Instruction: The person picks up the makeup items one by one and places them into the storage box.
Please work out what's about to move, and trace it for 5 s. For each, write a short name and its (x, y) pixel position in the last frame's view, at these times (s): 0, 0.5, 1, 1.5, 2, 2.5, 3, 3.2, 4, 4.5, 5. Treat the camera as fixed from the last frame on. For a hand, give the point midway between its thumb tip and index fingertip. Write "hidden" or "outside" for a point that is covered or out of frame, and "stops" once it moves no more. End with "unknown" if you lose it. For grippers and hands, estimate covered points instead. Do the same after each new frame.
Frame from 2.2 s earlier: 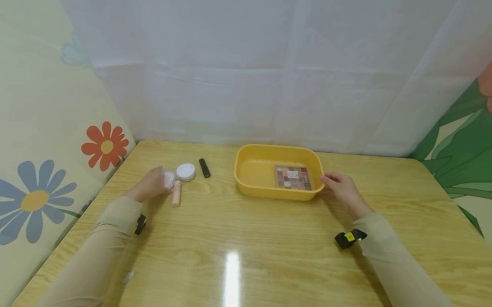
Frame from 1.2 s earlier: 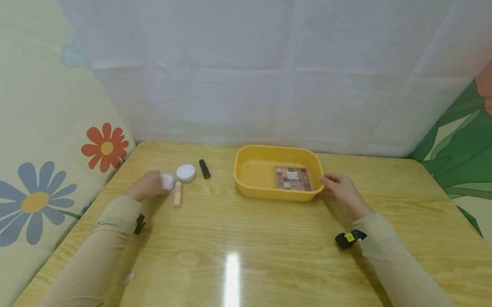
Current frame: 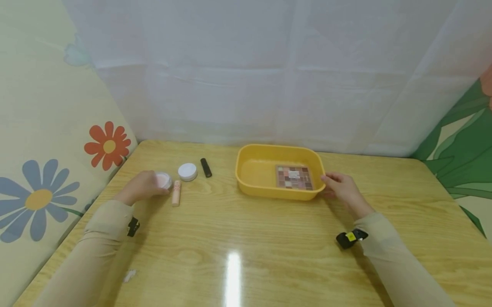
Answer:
round pink blush compact: (162, 181) (165, 179) (174, 181) (179, 181) (184, 181) (191, 182) (197, 182) (200, 183) (208, 183) (215, 182) (222, 179)
left hand: (163, 191) (167, 191) (175, 193) (181, 191) (185, 192) (191, 191) (197, 191) (200, 191) (209, 190) (216, 186) (223, 183)

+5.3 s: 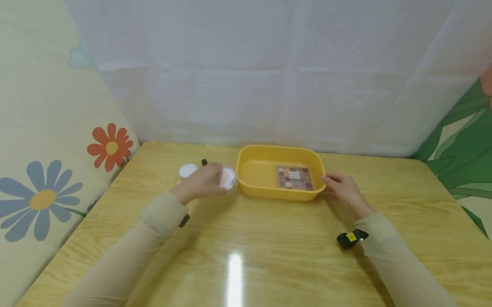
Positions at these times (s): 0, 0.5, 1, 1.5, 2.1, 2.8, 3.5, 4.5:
round pink blush compact: (226, 178) (230, 176) (238, 174) (247, 172) (257, 169) (266, 170) (270, 179) (270, 182)
left hand: (227, 182) (232, 179) (241, 178) (249, 176) (258, 174) (265, 175) (273, 176) (276, 180)

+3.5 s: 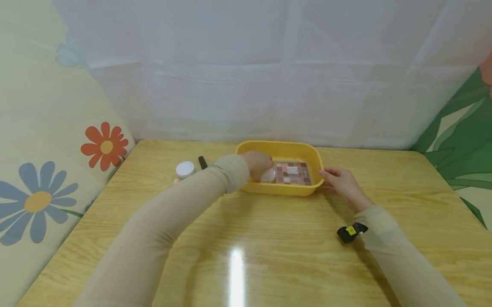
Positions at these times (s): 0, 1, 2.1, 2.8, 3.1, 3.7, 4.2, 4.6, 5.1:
left hand: (271, 172) (274, 176) (264, 163) (252, 164) (247, 164) unknown

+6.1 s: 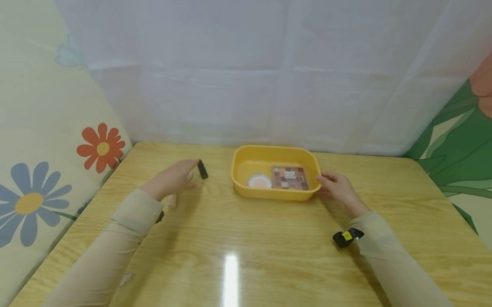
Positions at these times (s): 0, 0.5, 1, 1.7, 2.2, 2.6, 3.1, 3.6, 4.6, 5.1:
round white jar: (188, 177) (188, 177) (188, 177) (186, 173) (186, 173) (187, 173) (187, 172) (193, 168) (215, 170) (225, 167)
left hand: (197, 172) (194, 175) (189, 175) (188, 175) (186, 177) (185, 176) (188, 176) (195, 172) (218, 169) (228, 168)

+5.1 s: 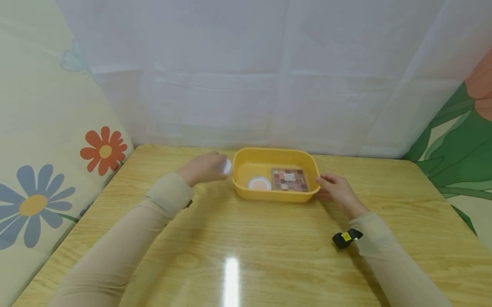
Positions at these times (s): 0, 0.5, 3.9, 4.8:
round white jar: (225, 167) (236, 165) hidden (248, 169)
left hand: (229, 170) (238, 169) (257, 171) (246, 165)

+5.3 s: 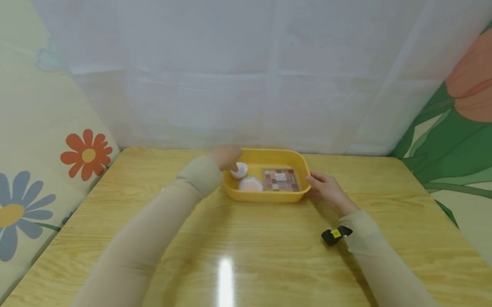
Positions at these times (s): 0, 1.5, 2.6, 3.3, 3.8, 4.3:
peach makeup tube: (168, 198) (168, 198) (168, 198) hidden hidden (175, 187)
left hand: (238, 165) (212, 170) (179, 179) (170, 202) unknown

